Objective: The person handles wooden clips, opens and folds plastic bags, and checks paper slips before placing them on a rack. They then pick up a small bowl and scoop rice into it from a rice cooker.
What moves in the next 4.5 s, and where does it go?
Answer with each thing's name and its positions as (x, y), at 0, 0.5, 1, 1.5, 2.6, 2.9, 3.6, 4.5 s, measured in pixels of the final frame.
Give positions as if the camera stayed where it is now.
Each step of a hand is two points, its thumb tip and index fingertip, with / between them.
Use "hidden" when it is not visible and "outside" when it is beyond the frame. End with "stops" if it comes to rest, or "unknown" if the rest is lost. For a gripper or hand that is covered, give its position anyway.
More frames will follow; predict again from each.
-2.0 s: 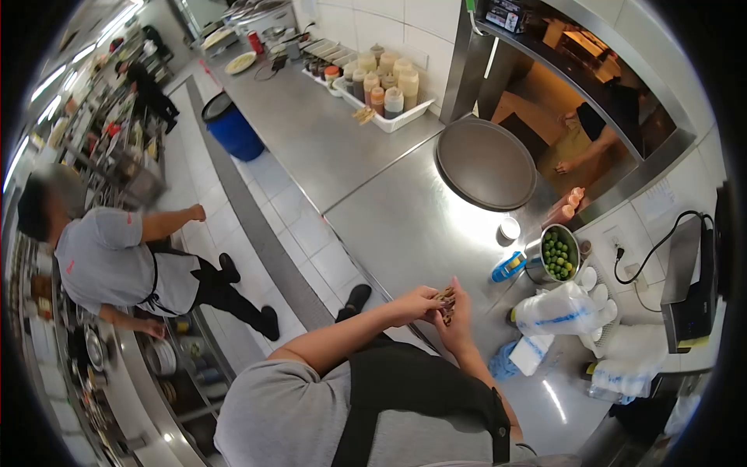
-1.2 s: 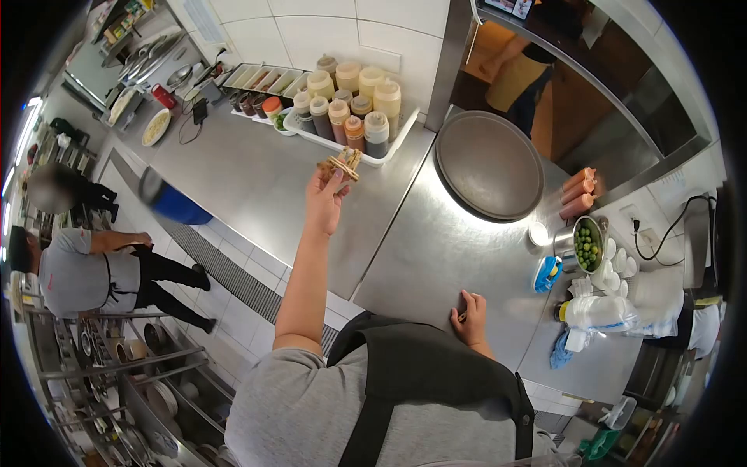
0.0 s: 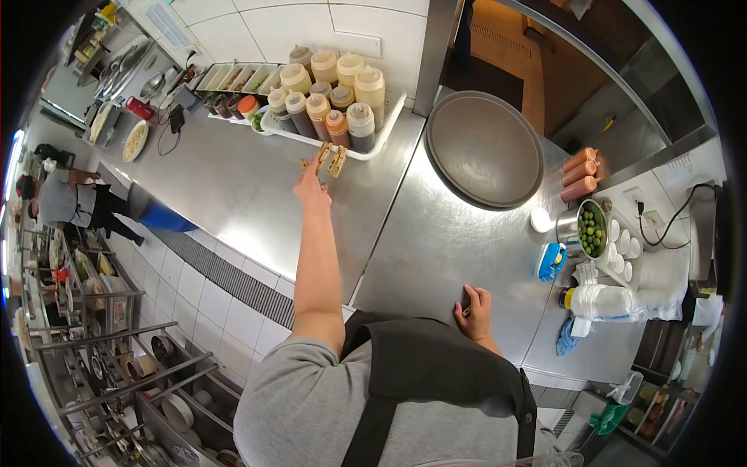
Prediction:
wooden clothespin: (305, 163) (283, 157) (312, 157) (320, 151) (321, 157) (321, 157) (321, 157) hidden
wooden clothespin: (466, 311) (466, 313) hidden hidden (457, 243) (449, 227) (348, 166) hidden
left hand: (312, 156)/(313, 164) (286, 167)/(284, 160) (307, 170)/(303, 164) (309, 161)/(309, 157) (445, 248)/(446, 239) (455, 244)/(457, 235) (349, 180)/(340, 175) (431, 242)/(426, 238)
right hand: (459, 305)/(469, 287) (458, 306)/(467, 288) (459, 306)/(468, 288) (458, 306)/(467, 288) (468, 255)/(471, 232) (465, 247)/(463, 240) (458, 301)/(460, 293) (485, 304)/(494, 291)

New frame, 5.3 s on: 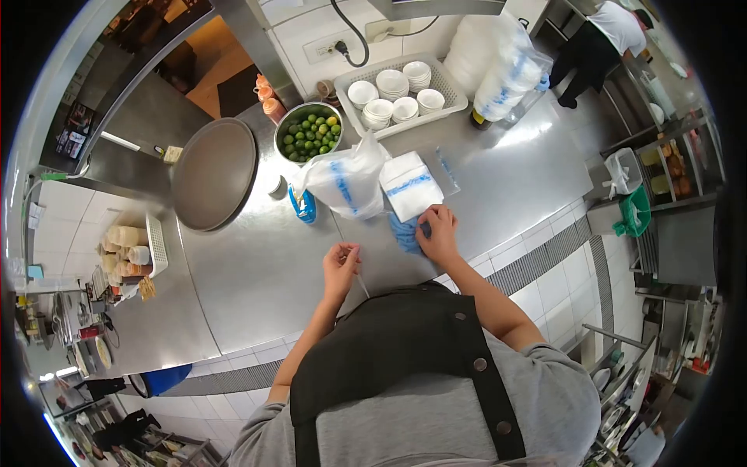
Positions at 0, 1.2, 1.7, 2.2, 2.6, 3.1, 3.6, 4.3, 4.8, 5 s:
translucent plastic bag with blue print: (411, 187) (437, 193) (445, 223) (424, 204) (454, 187) (420, 232) (383, 245) (345, 189) (357, 171) (353, 177)
translucent plastic bag with blue print: hidden hidden hidden hidden (323, 272) (329, 275) (338, 278) (334, 256) (359, 256) (354, 247)
left hand: (358, 247)/(358, 247) (465, 237)/(452, 136) (434, 188)/(425, 183) (400, 217)/(383, 214) (297, 252)/(298, 247) (399, 244)/(381, 221) (328, 229)/(335, 233) (308, 163)/(314, 168) (333, 186)/(329, 178) (321, 188)/(312, 186)
right hand: (419, 228)/(423, 221) (471, 211)/(453, 163) (468, 186)/(460, 161) (467, 169)/(465, 175) (477, 142)/(482, 148) (407, 208)/(418, 195) (401, 202)/(408, 199) (361, 143)/(364, 151) (369, 168)/(363, 156) (373, 168)/(365, 151)

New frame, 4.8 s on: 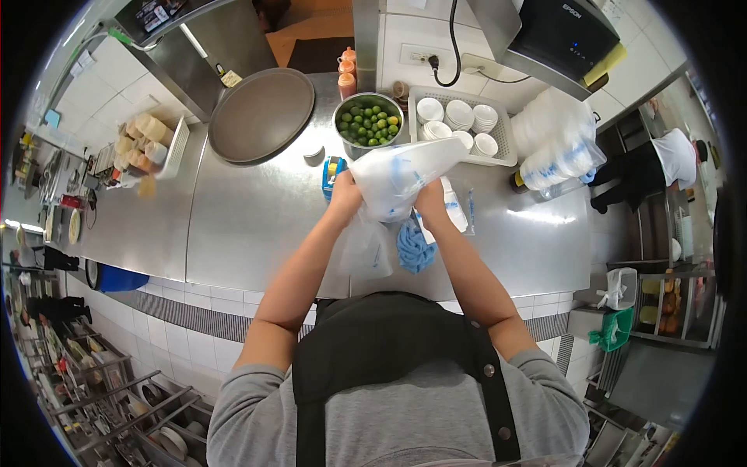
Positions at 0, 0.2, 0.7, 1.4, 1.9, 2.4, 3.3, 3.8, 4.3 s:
translucent plastic bag with blue print: (364, 249) (367, 238) (359, 234) (338, 224) (393, 220) (416, 240) (426, 257) (433, 269) (400, 213)
left hand: (372, 176)/(370, 167) (364, 171)/(356, 166) (380, 194)/(370, 168) (235, 191)/(294, 147) (399, 234)/(362, 160) (396, 209)/(393, 203) (404, 256)/(403, 252) (418, 265)/(409, 259) (369, 157)/(366, 159)
right hand: (410, 176)/(409, 163) (413, 178)/(413, 161) (380, 205)/(400, 169) (404, 217)/(449, 161) (398, 228)/(416, 218) (437, 234)/(413, 220) (426, 219)/(427, 217) (435, 250)/(442, 243) (428, 150)/(428, 153)

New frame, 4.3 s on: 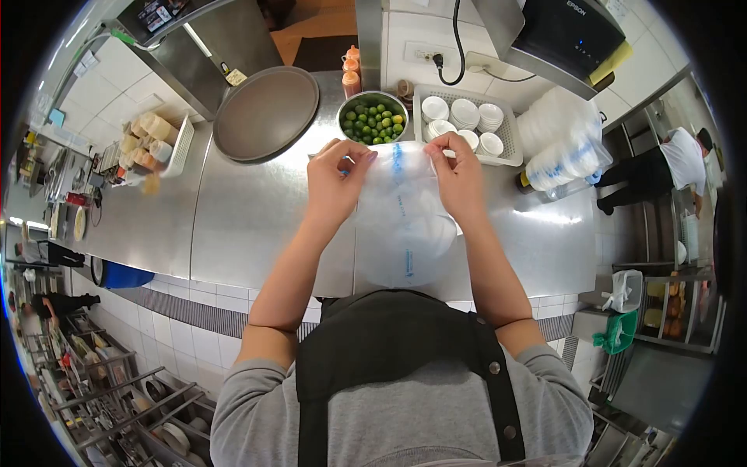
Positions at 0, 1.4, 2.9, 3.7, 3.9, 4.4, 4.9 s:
translucent plastic bag with blue print: (402, 214) (398, 170) stops
translucent plastic bag with blue print: hidden hidden (447, 202) (432, 203) (418, 233) (400, 246) (398, 239)
left hand: (371, 156)/(368, 159) (356, 172)/(375, 160) (405, 212)/(365, 170) (414, 235)/(402, 205) (427, 237)/(415, 191) (407, 231)/(401, 219) (408, 231)/(398, 225)
right hand: (431, 149)/(431, 152) (383, 204)/(409, 161) (415, 239)/(422, 231) (444, 223)/(445, 219) (451, 255)/(452, 248) (438, 232)/(439, 228) (396, 250)/(405, 244)

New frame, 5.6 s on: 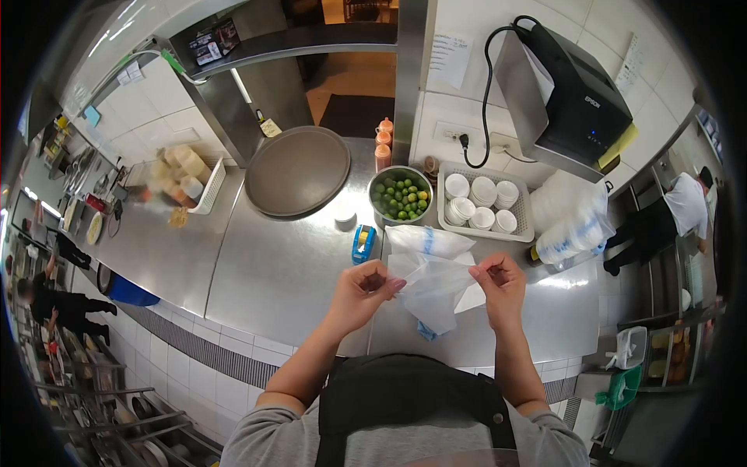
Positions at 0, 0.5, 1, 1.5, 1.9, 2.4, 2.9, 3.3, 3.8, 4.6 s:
translucent plastic bag with blue print: (432, 286) (414, 283) (400, 296) (413, 339) (430, 299) (433, 261) (435, 248) (442, 246) (449, 248) (450, 257)
translucent plastic bag with blue print: hidden hidden hidden hidden (377, 317) (391, 304) (398, 300) (404, 296) (411, 292) (408, 305)
left hand: (401, 283)/(393, 289) (387, 270)/(381, 271) (391, 302)/(385, 291) (399, 339)/(398, 329) (395, 267)/(399, 266) (408, 231)/(406, 235) (386, 252)/(388, 241) (418, 259)/(405, 231) (407, 265)/(396, 233) (377, 293)/(390, 262)
right hand: (470, 273)/(479, 270) (411, 315)/(421, 303) (442, 303)/(442, 296) (463, 335)/(468, 309) (459, 264)/(461, 265) (454, 233)/(452, 238) (448, 258)/(449, 238) (418, 271)/(439, 227) (423, 275)/(452, 219) (427, 320)/(426, 305)

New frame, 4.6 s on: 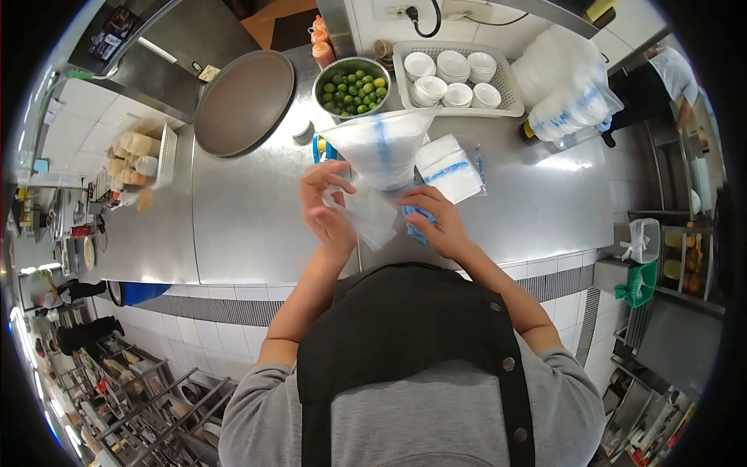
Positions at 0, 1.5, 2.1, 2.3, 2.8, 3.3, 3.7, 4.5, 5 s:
translucent plastic bag with blue print: (364, 215) (399, 205) (394, 161) (393, 149) (383, 134) (383, 138) (380, 136) (379, 145) (379, 145)
left hand: (314, 211)/(334, 166) (353, 165)/(354, 164) (350, 118)/(350, 126) (349, 132)/(355, 134) (310, 143)/(340, 128) (336, 156)/(347, 129) (339, 146)/(337, 119) outside outside
right hand: (406, 225)/(401, 207) (427, 152)/(433, 155) (405, 109)/(403, 115) (406, 113)/(400, 117) (409, 150)/(417, 120) (375, 176)/(406, 124) (375, 169)/(402, 122) (425, 205)/(437, 186) (455, 198)/(457, 189)

